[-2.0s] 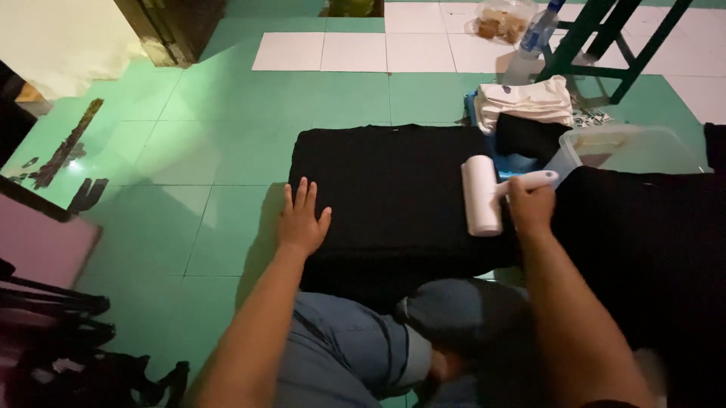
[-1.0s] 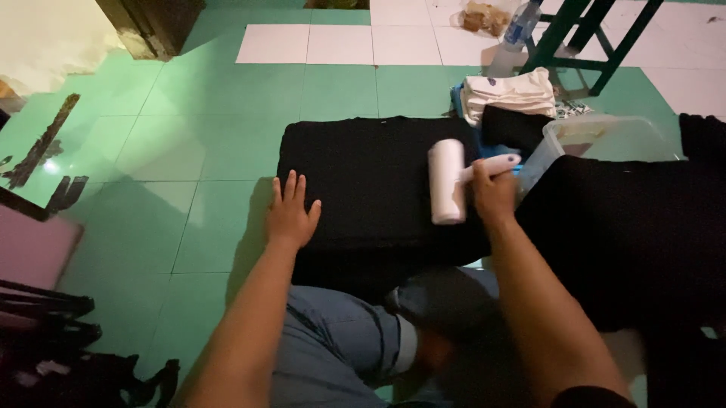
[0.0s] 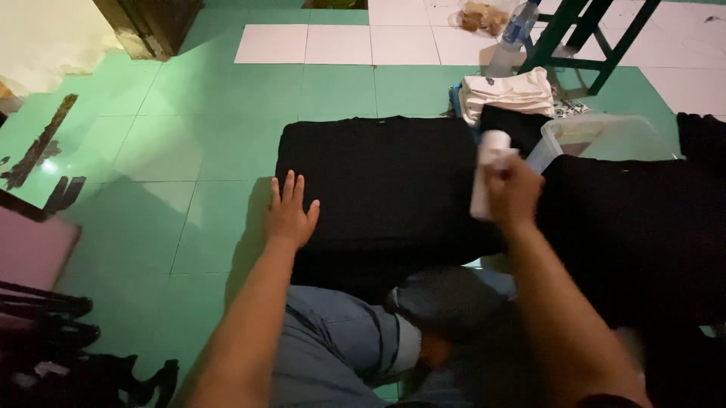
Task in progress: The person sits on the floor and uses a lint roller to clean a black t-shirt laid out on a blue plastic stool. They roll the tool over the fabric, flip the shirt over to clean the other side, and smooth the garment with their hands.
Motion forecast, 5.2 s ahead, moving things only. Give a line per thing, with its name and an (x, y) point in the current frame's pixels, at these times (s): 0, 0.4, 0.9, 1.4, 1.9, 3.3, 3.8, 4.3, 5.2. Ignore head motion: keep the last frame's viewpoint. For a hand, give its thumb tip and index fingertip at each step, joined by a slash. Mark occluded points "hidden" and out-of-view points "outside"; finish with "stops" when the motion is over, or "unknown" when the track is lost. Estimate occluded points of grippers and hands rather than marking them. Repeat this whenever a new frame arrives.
white lint roller: (489, 173) (362, 182) (362, 182) (362, 182) (362, 182) (362, 182) (362, 182) (365, 193) (201, 284)
left hand: (317, 204)/(300, 180) (317, 205)/(299, 179) (315, 205)/(300, 179) (315, 206)/(300, 179) (315, 207)/(299, 180) (316, 207)/(300, 179) (310, 199)/(299, 181) (352, 219)/(339, 195) (217, 308)/(182, 309)
right hand: (490, 165)/(500, 172) (378, 206)/(367, 199) (438, 183)/(435, 176) (459, 170)/(460, 169) (436, 182)/(436, 177) (433, 193)/(446, 172) (407, 213)/(414, 187) stops

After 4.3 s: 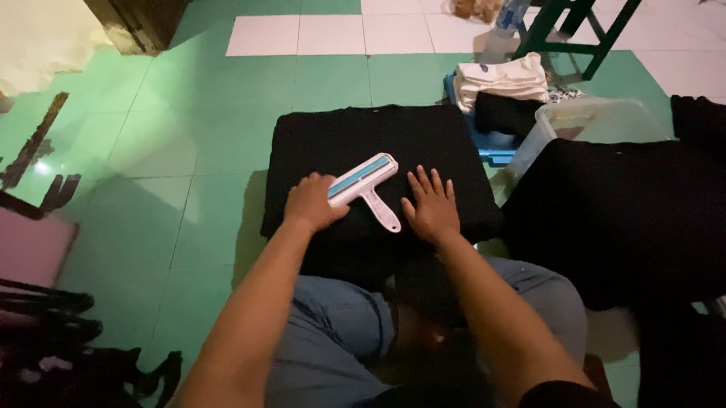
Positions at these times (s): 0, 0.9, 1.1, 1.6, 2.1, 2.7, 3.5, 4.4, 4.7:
white lint roller: (360, 181) (199, 277) stops
black t-shirt: (383, 190) (383, 190) (383, 190) (373, 185) (378, 190) (379, 188) (377, 186) (381, 220) (382, 229)
left hand: (347, 208)/(333, 185) (216, 300)/(181, 301) (227, 285)/(182, 281) (317, 155)/(309, 134) (306, 143)/(306, 135) (297, 149)/(291, 142) (297, 147)/(292, 141) (256, 299)/(269, 288) (267, 348)/(266, 354)
right hand: (403, 200)/(409, 176) (401, 198)/(408, 173) (403, 198)/(410, 174) (420, 143)/(426, 131) (444, 137)/(445, 129) (416, 175)/(415, 171) (432, 152)/(433, 141) (498, 276)/(490, 260) (506, 315)/(504, 318)

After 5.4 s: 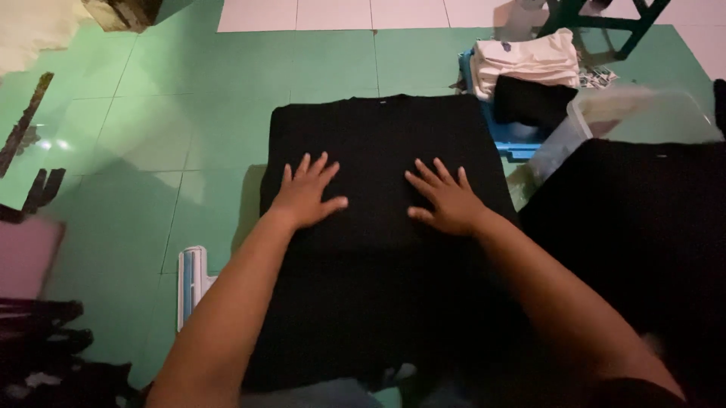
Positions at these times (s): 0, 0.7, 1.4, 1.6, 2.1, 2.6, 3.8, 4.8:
black t-shirt: (383, 232) (381, 226) (376, 212) (373, 213) (381, 216) (387, 254) (390, 265) (387, 208)
left hand: (347, 201)/(336, 168) (327, 104)/(322, 115) (326, 78)/(324, 81) (329, 101)/(319, 88) (272, 97)/(268, 96) (241, 190)/(238, 182) (283, 187)/(277, 185) (276, 137)/(269, 138)
right hand: (409, 214)/(408, 177) (412, 101)/(418, 101) (415, 98)/(414, 92) (425, 96)/(422, 90) (487, 88)/(487, 82) (525, 183)/(525, 175) (486, 176)/(497, 173) (490, 126)/(497, 127)

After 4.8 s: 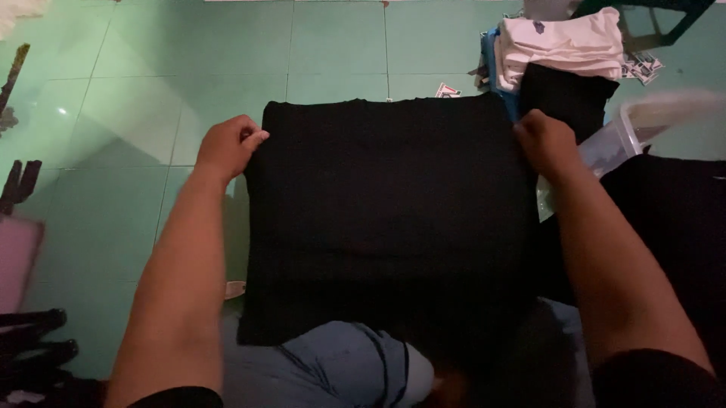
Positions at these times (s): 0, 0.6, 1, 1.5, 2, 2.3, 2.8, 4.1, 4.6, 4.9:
white lint roller: (234, 290) (234, 290) (234, 290) (175, 296) (92, 261) (333, 234) (356, 172) (382, 179) (515, 172) (508, 171)
black t-shirt: (391, 227) (388, 242) stops
left hand: (267, 135)/(259, 136) (306, 200)/(300, 168) (273, 217)/(267, 184) (201, 296)/(161, 295) (153, 245)/(92, 246) (341, 239)/(301, 219) (324, 175)/(317, 148) (325, 175)/(306, 149) stops
right hand: (515, 128)/(523, 129) (353, 209)/(355, 172) (503, 174)/(528, 157) (450, 197)/(472, 166) (454, 199)/(466, 175) (404, 219)/(357, 201) (412, 139)/(396, 151) (428, 142)/(420, 153) (573, 136)/(570, 151) (559, 142)/(552, 159)

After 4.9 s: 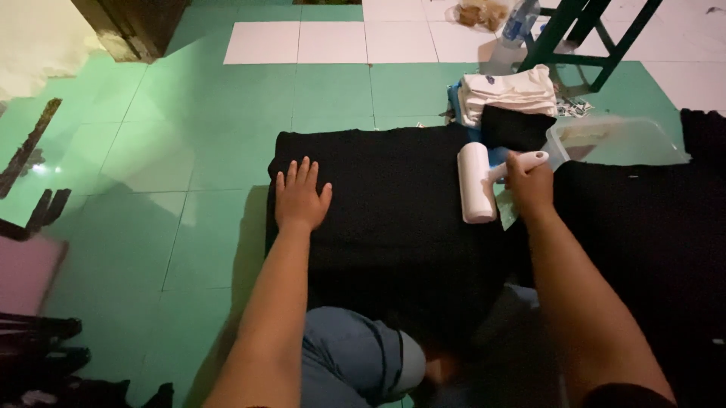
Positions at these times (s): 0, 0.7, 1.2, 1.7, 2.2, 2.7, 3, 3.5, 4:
white lint roller: (476, 182) (443, 176) (423, 198) (507, 190) (413, 182) (482, 169) (409, 175) (482, 168) (414, 176)
right hand: (510, 154)/(507, 169) (478, 162)/(475, 169) (444, 179)/(444, 183) (534, 169)/(535, 176) (432, 162)/(433, 165) (504, 145)/(511, 152) (428, 155)/(429, 159) (507, 149)/(510, 158) (435, 157)/(437, 158)

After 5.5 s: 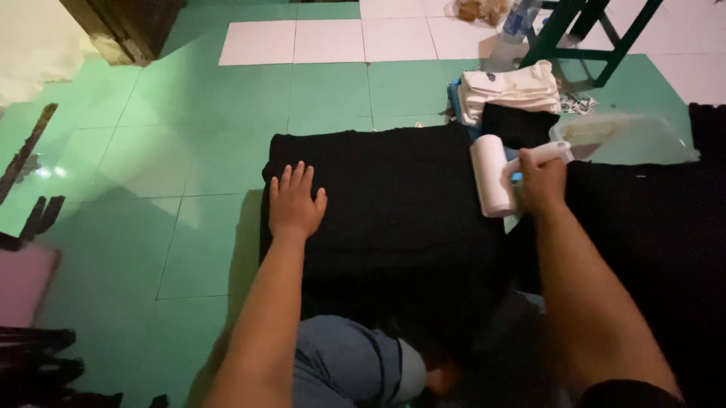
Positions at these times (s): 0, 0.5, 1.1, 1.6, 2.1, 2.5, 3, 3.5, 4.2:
white lint roller: (493, 176) (415, 181) (477, 182) (461, 175) (479, 195) (521, 201) (410, 181) (509, 161) (486, 199)
right hand: (519, 155)/(523, 161) (441, 161)/(442, 160) (506, 160)/(508, 164) (496, 151)/(496, 156) (509, 175)/(511, 179) (548, 172)/(551, 183) (433, 160)/(432, 163) (530, 133)/(540, 141) (521, 181)/(521, 193)

